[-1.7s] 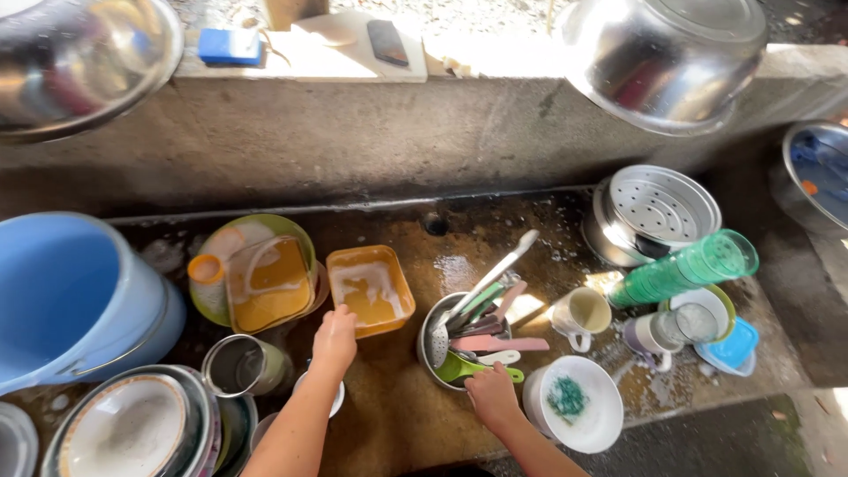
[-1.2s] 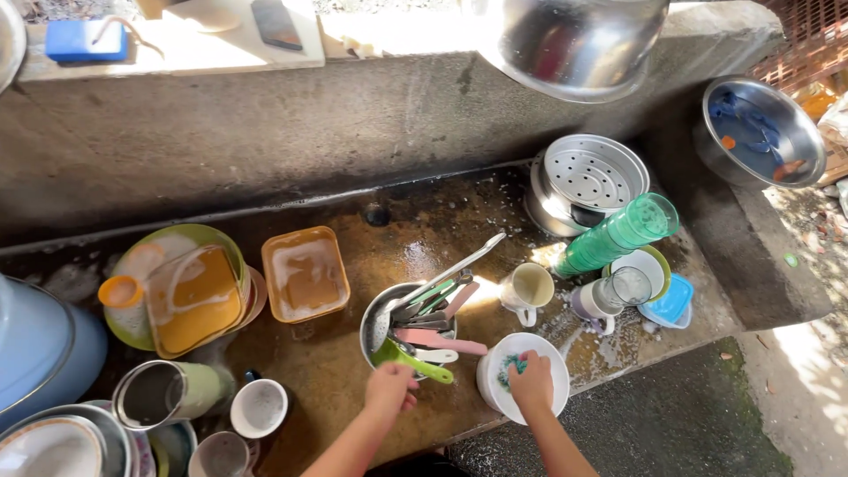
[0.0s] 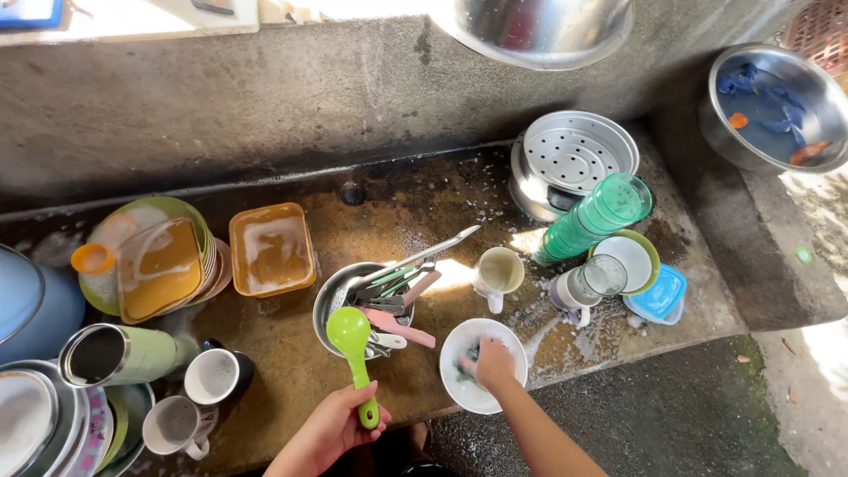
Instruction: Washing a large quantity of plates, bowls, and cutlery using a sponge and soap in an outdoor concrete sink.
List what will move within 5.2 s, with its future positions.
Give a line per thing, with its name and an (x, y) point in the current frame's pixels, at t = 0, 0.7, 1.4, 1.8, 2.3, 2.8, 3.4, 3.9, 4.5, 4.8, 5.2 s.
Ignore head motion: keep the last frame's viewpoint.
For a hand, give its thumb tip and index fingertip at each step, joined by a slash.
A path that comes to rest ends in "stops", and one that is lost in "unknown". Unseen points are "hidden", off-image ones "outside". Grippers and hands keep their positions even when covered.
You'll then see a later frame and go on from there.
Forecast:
green plastic rice paddle: (355, 355) (390, 349) (370, 357) (345, 356) (360, 367) (353, 389) (361, 372) (371, 345) (321, 353) (300, 338) (282, 299)
yellow and green sponge: (472, 360) (478, 357) (386, 340) (364, 346) (395, 301) (353, 337) (383, 302) (375, 330) (353, 344) (348, 352) (366, 332)
left hand: (371, 383)/(377, 399) (377, 374)/(391, 381) (362, 384)/(377, 384) (339, 385)/(353, 387) (344, 389)/(363, 395) (360, 396)/(355, 388) (361, 399)/(359, 391) (352, 341)/(351, 336) (305, 294)/(315, 279) (300, 304)/(307, 293) (309, 293)/(319, 301)
right hand: (463, 356)/(481, 356) (464, 362)/(473, 352) (380, 350)/(381, 339) (361, 351)/(357, 339) (390, 309)/(392, 299) (351, 345)/(350, 333) (381, 299)/(377, 304) (356, 340)/(368, 347) (332, 362)/(336, 365) (332, 363)/(332, 379) (366, 324)/(359, 327)

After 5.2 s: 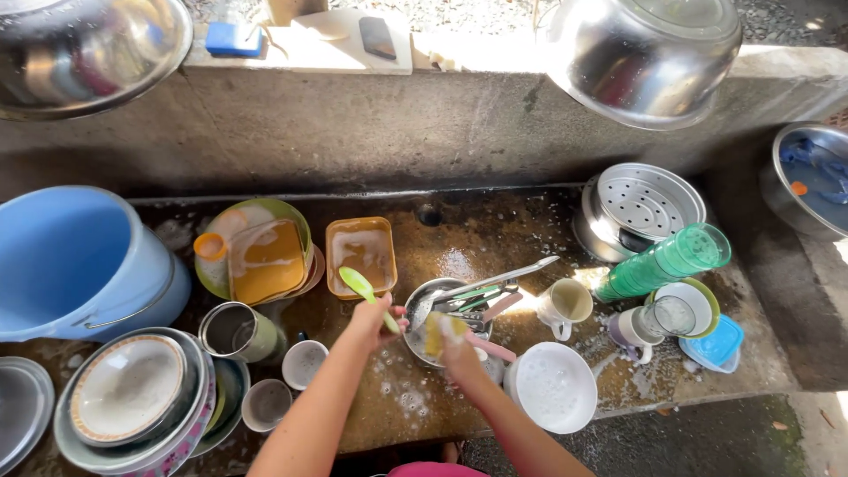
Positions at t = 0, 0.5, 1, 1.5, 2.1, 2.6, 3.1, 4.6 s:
green plastic rice paddle: (368, 295) (353, 247) stops
yellow and green sponge: (441, 333) (548, 366) (536, 373) (518, 386) (542, 358) (487, 323) (540, 286) (466, 309)
pink knife: (490, 347) (490, 347) (478, 327) (456, 328) (453, 359) (466, 377) (466, 356) (380, 268)
left hand: (386, 294)/(392, 303) (456, 353)/(456, 360) (480, 340)/(469, 361) (455, 332)/(462, 349) (439, 372)/(445, 386) (440, 388)/(439, 390) (419, 383)/(415, 375) (370, 295)/(359, 289)
right hand: (441, 326)/(430, 329) (539, 383)/(555, 358) (513, 391)/(532, 377) (496, 401)/(516, 386) (533, 356)/(534, 359) (458, 332)/(464, 327) (517, 279)/(520, 290) (466, 313)/(462, 315)

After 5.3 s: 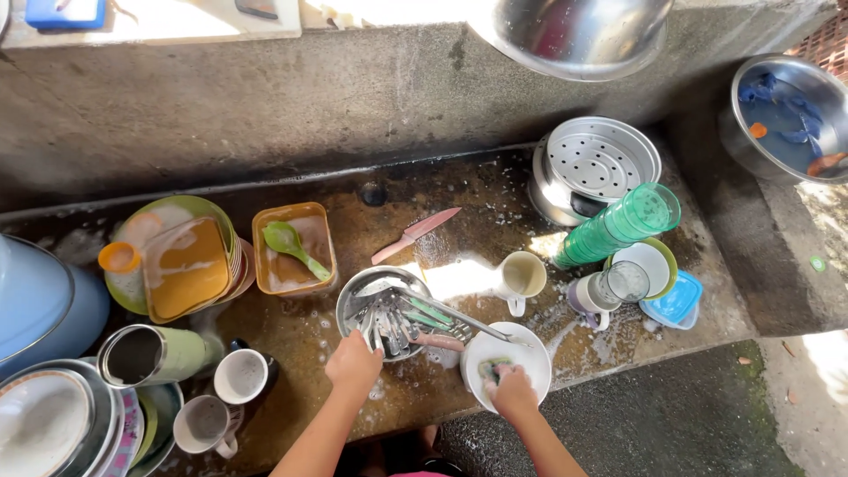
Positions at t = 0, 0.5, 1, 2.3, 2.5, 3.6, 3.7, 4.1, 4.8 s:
yellow and green sponge: (494, 370) (492, 386) (492, 386) (492, 386) (492, 386) (437, 365) (435, 346) (432, 321) (439, 302)
pink knife: (415, 233) (415, 233) (431, 237) (319, 266) stops
white plastic rice paddle: (370, 335) (370, 335) (370, 335) (370, 335) (381, 357) (421, 373) (423, 370) (418, 370) (433, 372)
left hand: (380, 352)/(360, 344) (346, 350)/(342, 314) (355, 348)/(347, 310) (392, 373)/(403, 379) (396, 367)/(404, 377) (420, 382)/(424, 390) (410, 381)/(413, 370) (404, 385)/(410, 377) (425, 389)/(419, 371)
right hand: (491, 375)/(499, 369) (425, 274)/(424, 272) (404, 278)/(409, 274) (399, 341)/(403, 337) (393, 373)/(405, 370) (436, 389)/(442, 357) (432, 360)/(438, 346) (439, 337)/(442, 327) (437, 308)/(431, 308)

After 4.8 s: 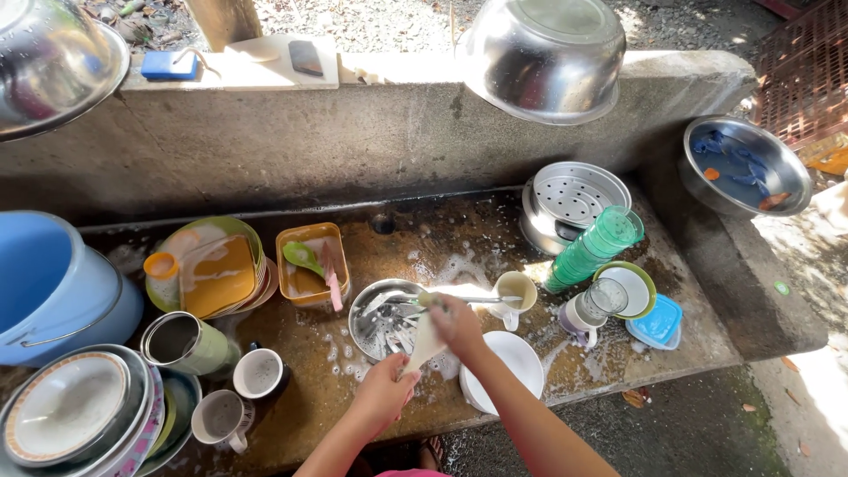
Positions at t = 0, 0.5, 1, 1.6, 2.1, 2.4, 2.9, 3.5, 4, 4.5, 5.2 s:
yellow and green sponge: (432, 303) (426, 304) (416, 346) (371, 363) (367, 353) (383, 336) (411, 352) (403, 343) (503, 352) (497, 369) (497, 369)
white plastic rice paddle: (423, 347) (414, 342) (423, 323) (347, 311) (360, 321) (339, 300) (306, 337) (313, 342) (321, 288) (316, 257) (316, 257)
long metal skimmer: (457, 298) (457, 298) (457, 298) (457, 298) (457, 298) (457, 298) (457, 298) (457, 298) (457, 298) (440, 296) (443, 315)
left hand: (418, 374)/(413, 362) (413, 369)/(401, 352) (402, 372)/(398, 344) (342, 297)/(346, 293) (361, 322)/(370, 325) (358, 308)/(364, 308) (328, 341)/(320, 341) (328, 342)/(332, 350) (323, 306)/(325, 310) (356, 332)/(362, 330) (450, 367)/(455, 375)
right hand: (429, 307)/(424, 310) (424, 303)/(417, 298) (404, 328)/(399, 332) (353, 367)/(350, 371) (368, 340)/(364, 359) (369, 343)/(369, 344) (407, 352)/(408, 354) (404, 344)/(404, 345) (499, 356)/(513, 359) (494, 311)/(485, 286) (468, 370)/(474, 377)

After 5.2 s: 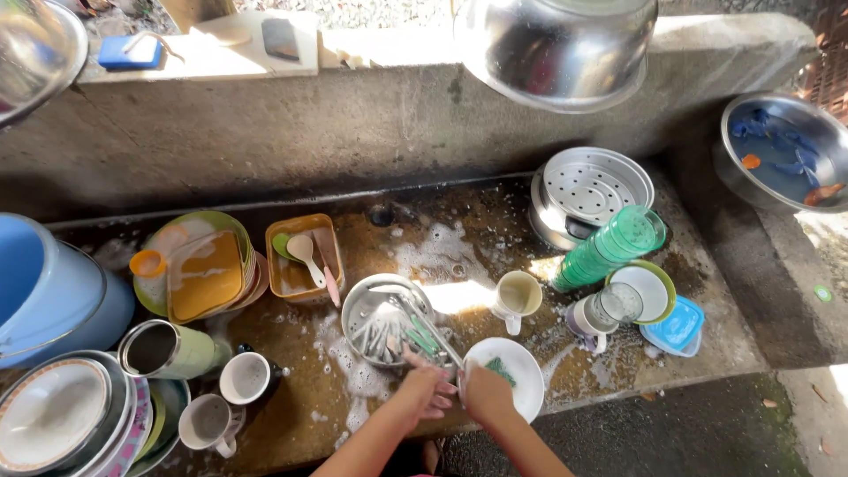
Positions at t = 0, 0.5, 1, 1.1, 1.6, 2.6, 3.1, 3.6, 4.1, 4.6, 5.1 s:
yellow and green sponge: (498, 372) (498, 372) (498, 372) (498, 372) (489, 375) (398, 347) (407, 329) (398, 326) (421, 278) (420, 297) (452, 273)
metal tongs with green grips: (420, 335) (426, 315) (412, 320) (422, 329) (400, 342) (387, 352) (374, 346) (379, 345) (392, 353) (389, 362) (388, 340)
left hand: (444, 372)/(450, 379) (395, 377)/(398, 378) (377, 392)/(379, 390) (398, 383)/(407, 388) (415, 362)/(414, 355) (383, 381)/(379, 391) (369, 372)/(377, 389) (374, 369)/(381, 391) (383, 391)/(380, 406) (374, 403)/(373, 422) (367, 386)/(360, 355)
right hand: (463, 377)/(469, 383) (438, 333)/(438, 323) (430, 339)/(442, 328) (447, 335)/(457, 335) (485, 385)/(494, 370) (392, 349)/(398, 338) (417, 320)/(405, 329) (411, 337)/(401, 333) (425, 287)/(423, 284) (416, 304)/(414, 294) (454, 268)/(446, 269)

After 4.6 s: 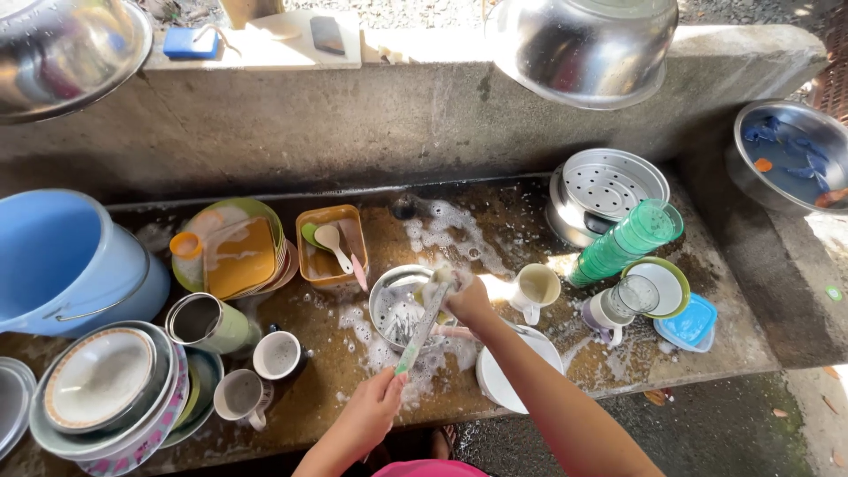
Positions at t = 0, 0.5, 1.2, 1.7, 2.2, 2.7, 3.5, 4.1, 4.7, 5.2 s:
yellow and green sponge: (444, 282) (475, 262) (426, 300) (411, 301) (426, 273) (431, 273) (416, 276) (434, 274) (515, 355) (514, 375)
metal tongs with green grips: (417, 338) (416, 318) (411, 332) (413, 331) (405, 338) (405, 343) (373, 333) (384, 324) (322, 278) (322, 278)
left hand: (402, 376)/(400, 395) (394, 362)/(387, 333) (392, 355)/(411, 364) (398, 351)/(416, 358) (383, 364)/(404, 370) (379, 376)/(399, 385) (353, 371)/(341, 368) (372, 347)/(368, 352) (338, 291)/(339, 299) (452, 330)/(472, 348)
right hand: (439, 290)/(437, 281) (476, 258)/(467, 259) (424, 316)/(417, 303) (424, 313)/(416, 304) (433, 274)/(427, 277) (428, 275)/(426, 275) (422, 284)/(414, 288) (433, 275)/(426, 283) (517, 350)/(524, 354) (509, 392)/(511, 374)

